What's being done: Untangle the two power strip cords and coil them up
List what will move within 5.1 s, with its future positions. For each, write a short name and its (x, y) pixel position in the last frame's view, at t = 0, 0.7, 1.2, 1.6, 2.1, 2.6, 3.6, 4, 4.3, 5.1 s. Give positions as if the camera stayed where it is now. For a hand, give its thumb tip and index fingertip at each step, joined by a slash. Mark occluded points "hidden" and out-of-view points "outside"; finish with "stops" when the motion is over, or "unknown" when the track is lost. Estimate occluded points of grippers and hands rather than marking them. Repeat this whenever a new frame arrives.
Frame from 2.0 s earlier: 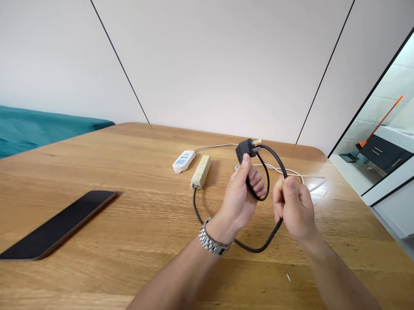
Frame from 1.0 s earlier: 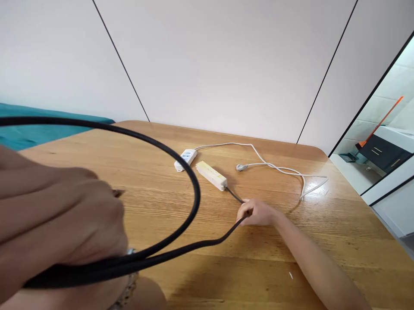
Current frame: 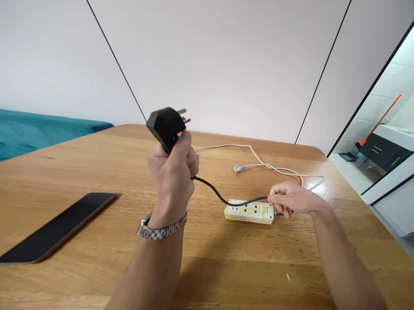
cream power strip with black cord: (250, 212) (248, 216) (235, 204) (258, 189) (258, 186) (259, 208) (264, 188) (273, 180) (279, 178) (271, 191)
left hand: (191, 135)/(182, 159) (269, 165)/(257, 177) (194, 136)/(194, 160) (216, 141)/(206, 166) (249, 166)/(241, 183) (248, 200)/(258, 191) (262, 167)/(258, 162) (248, 168)/(272, 161) (253, 200)/(283, 161) (274, 188)/(273, 172)
right hand: (268, 203)/(276, 208) (249, 194)/(249, 179) (227, 235)/(233, 191) (261, 192)/(259, 179) (256, 196)/(264, 173) (267, 224)/(254, 174) (262, 192)/(270, 178) (270, 184)/(281, 165) (284, 176)/(293, 160) (280, 189)/(270, 170)

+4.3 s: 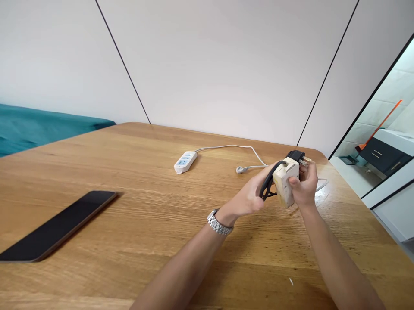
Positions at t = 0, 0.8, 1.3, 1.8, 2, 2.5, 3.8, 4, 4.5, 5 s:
cream power strip with black cord: (286, 181) (277, 193) (284, 184) (348, 175) (338, 174) (318, 173) (320, 176) stops
left hand: (261, 202)/(288, 164) (279, 190)/(277, 174) (269, 167)/(270, 159) (262, 165)/(263, 165) (260, 166)/(261, 166) (254, 168)/(256, 167) (242, 205)/(243, 208) (246, 195)/(244, 203) (236, 157)/(249, 159) (156, 151)/(167, 151)
right hand: (290, 179)/(297, 162) (286, 191)/(274, 172) (291, 174)/(278, 172) (336, 179)/(344, 174) unknown

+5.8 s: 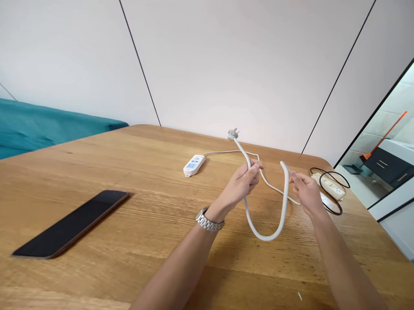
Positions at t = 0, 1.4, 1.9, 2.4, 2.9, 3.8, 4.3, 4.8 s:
white power strip with white cord: (194, 164) (195, 164) (195, 165) (192, 163) (195, 165) (190, 165) (221, 164) (221, 172)
left hand: (261, 163)/(262, 171) (149, 144)/(157, 152) (274, 171)/(274, 179) (223, 144)/(219, 161) (247, 166)/(226, 184) (234, 148)/(226, 163) (240, 164)/(221, 179) (279, 178)/(267, 188)
right hand: (293, 171)/(291, 183) (278, 214)/(287, 227) (292, 184)/(287, 197) (253, 228)/(269, 228) (289, 179)/(293, 190) (248, 224)/(261, 229) (284, 183)/(296, 195) (257, 210)/(259, 210)

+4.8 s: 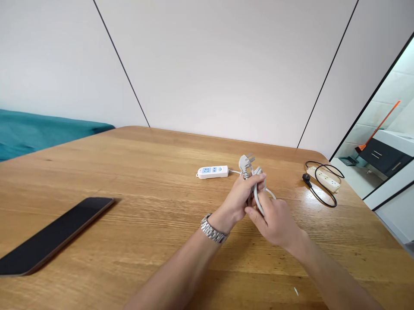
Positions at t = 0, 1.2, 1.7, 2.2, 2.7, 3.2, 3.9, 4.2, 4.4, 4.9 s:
white power strip with white cord: (213, 172) (316, 201) (304, 236) (265, 227) (259, 203) (241, 203) (242, 202) (239, 215) (237, 214) (241, 204)
left hand: (270, 175)/(259, 186) (257, 174)/(243, 180) (262, 177)/(251, 185) (229, 167)/(221, 176) (238, 180)/(229, 185) (240, 175)/(231, 184) (239, 182)/(233, 189) (239, 198)/(236, 197) (238, 197)/(233, 196) (238, 184)/(223, 165)
right hand: (248, 209)/(251, 209) (279, 178)/(281, 182) (249, 208)/(248, 193) (269, 234)/(265, 215) (260, 194)/(264, 182) (242, 189)/(241, 185) (245, 191)/(257, 182) (242, 202)/(250, 175) (239, 199)/(246, 179) (245, 189)/(255, 185)

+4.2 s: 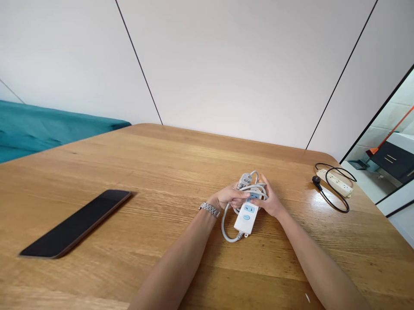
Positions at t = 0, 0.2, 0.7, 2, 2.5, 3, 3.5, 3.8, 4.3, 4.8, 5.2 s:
white power strip with white cord: (248, 214) (247, 213) (249, 203) (260, 192) (268, 187) (291, 197) (300, 210) (315, 214) (317, 215) (321, 226) (318, 222)
left hand: (249, 197)/(245, 196) (249, 196)/(243, 195) (248, 183)/(233, 163) (262, 206)/(260, 185) (277, 192)/(266, 179) (300, 197)/(301, 203) (262, 213)/(258, 221) (262, 210)/(253, 219) (261, 212)/(257, 221) stops
right hand: (251, 201)/(259, 175) (249, 198)/(255, 179) (254, 188)/(263, 185) (280, 178)/(267, 183) (283, 178)/(270, 170) (281, 207)/(289, 188) (310, 228)/(291, 212) (323, 224)/(315, 204) (312, 213)/(323, 194) (330, 205)/(330, 198) (314, 212)/(314, 217)

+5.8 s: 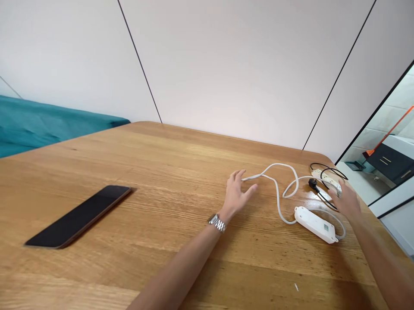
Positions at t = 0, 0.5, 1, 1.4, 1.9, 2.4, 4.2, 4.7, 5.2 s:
cream power strip with black cord: (327, 180) (327, 180) (327, 180) (327, 180) (328, 182) (322, 181) (325, 212) (325, 225) (323, 215)
white power strip with white cord: (316, 225) (318, 227) (333, 246) (335, 246) (332, 246) (334, 245) (377, 238) (402, 263) (376, 240)
left hand: (254, 185)/(246, 172) (278, 202)/(276, 200) (286, 217)/(281, 225) (303, 168)/(303, 180) (280, 175)/(282, 169) (273, 161)/(272, 171) unknown
right hand: (330, 190)/(337, 182) (341, 203)/(336, 205) (344, 187)/(351, 200) (295, 168)/(285, 154) (319, 189)/(319, 193) (274, 168)/(269, 168) (285, 209)/(286, 214) (231, 225)/(241, 185) (252, 171)/(256, 179)

